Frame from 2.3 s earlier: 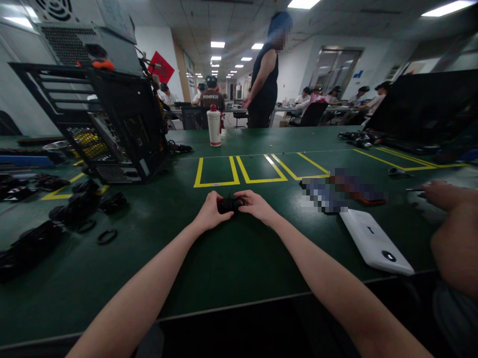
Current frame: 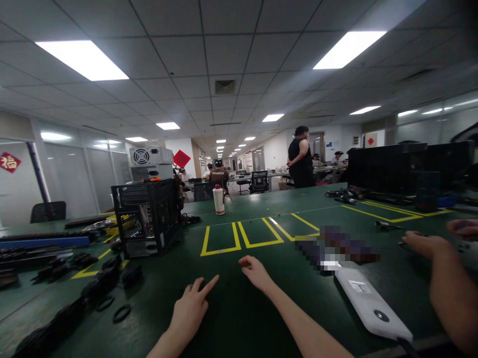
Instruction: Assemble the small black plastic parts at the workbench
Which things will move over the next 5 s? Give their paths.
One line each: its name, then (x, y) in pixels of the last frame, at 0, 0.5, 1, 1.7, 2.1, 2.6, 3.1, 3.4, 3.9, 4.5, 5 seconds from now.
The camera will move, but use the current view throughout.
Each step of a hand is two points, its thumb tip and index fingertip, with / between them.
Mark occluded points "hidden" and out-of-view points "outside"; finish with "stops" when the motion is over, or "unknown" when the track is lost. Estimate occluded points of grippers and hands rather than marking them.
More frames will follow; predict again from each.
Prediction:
right hand: (244, 269)/(239, 263) (244, 271)/(239, 266) (242, 274)/(236, 269) (235, 272)/(232, 267) (236, 277)/(234, 266) (235, 278)/(234, 265) (233, 286)/(232, 260) (233, 286)/(233, 260) (234, 283)/(235, 265) (239, 278)/(237, 262) (239, 268)/(237, 261)

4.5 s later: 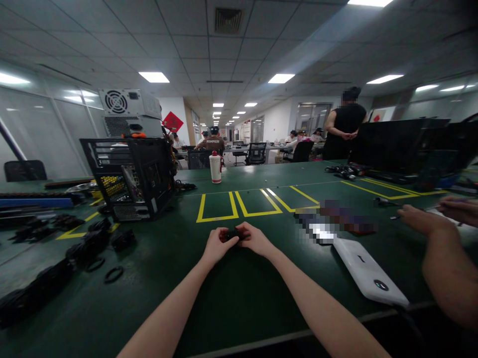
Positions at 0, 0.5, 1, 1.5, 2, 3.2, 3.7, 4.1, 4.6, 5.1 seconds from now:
right hand: (239, 245)/(237, 231) (239, 236)/(237, 229) (239, 244)/(237, 230) (240, 245)/(238, 230) (240, 242)/(237, 230) (241, 241)/(238, 229) (240, 236)/(238, 228) (240, 236)/(238, 229) (242, 242)/(237, 229) (242, 241)/(238, 227)

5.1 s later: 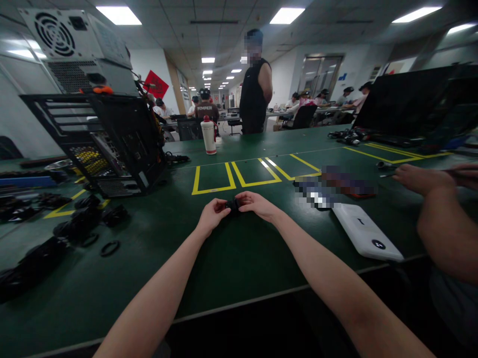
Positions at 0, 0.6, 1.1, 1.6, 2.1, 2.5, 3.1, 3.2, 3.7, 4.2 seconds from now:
black plastic threaded fitting: (233, 206) (231, 205) (232, 205) (233, 205) (232, 204) (232, 206) (235, 207) (235, 206) (238, 207) (243, 204)
left hand: (230, 210)/(228, 203) (230, 210)/(228, 203) (230, 211)/(228, 203) (231, 210)/(228, 203) (230, 210)/(228, 203) (230, 210)/(228, 203) (231, 210)/(228, 203) (232, 209)/(229, 203) (245, 210)/(232, 198) (246, 206)/(238, 194)
right hand: (240, 210)/(236, 197) (238, 206)/(234, 199) (239, 210)/(235, 201) (240, 212)/(235, 199) (239, 208)/(235, 197) (239, 207)/(236, 198) (245, 211)/(239, 196) (245, 212)/(241, 196) (246, 213)/(240, 197) (248, 217)/(241, 200)

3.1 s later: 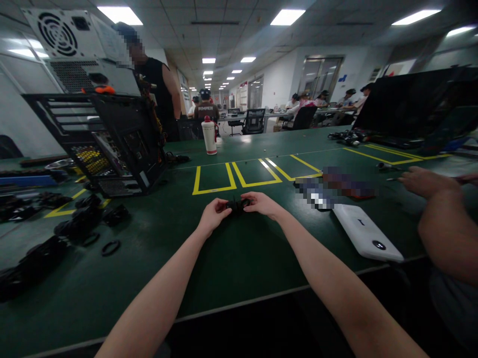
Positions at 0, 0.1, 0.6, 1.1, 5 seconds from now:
left hand: (231, 210)/(229, 203) (232, 209)/(230, 203) (246, 210)/(233, 198) (246, 206)/(239, 194) (167, 261)/(172, 240)

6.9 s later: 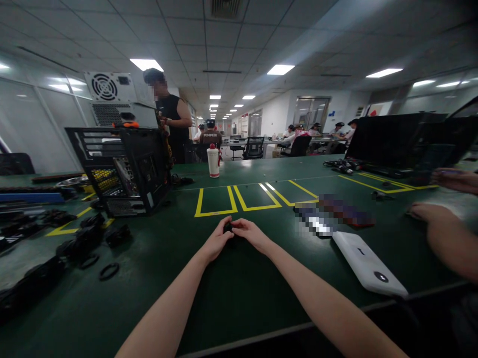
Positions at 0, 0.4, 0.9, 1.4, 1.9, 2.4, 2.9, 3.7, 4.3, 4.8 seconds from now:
right hand: (234, 231)/(231, 225) (233, 245)/(230, 218) (235, 241)/(230, 223) (237, 231)/(233, 224) (237, 232)/(233, 225) (238, 228)/(234, 224) (238, 227)/(235, 224) (235, 239)/(231, 218) (235, 241)/(232, 220) (237, 231)/(235, 225)

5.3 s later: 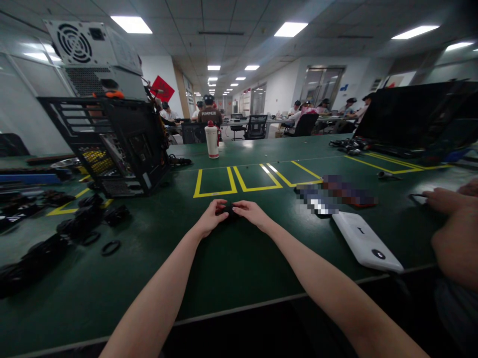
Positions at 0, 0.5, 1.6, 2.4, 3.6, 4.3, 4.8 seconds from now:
left hand: (228, 214)/(227, 202) (228, 215)/(227, 202) (227, 215)/(226, 211) stops

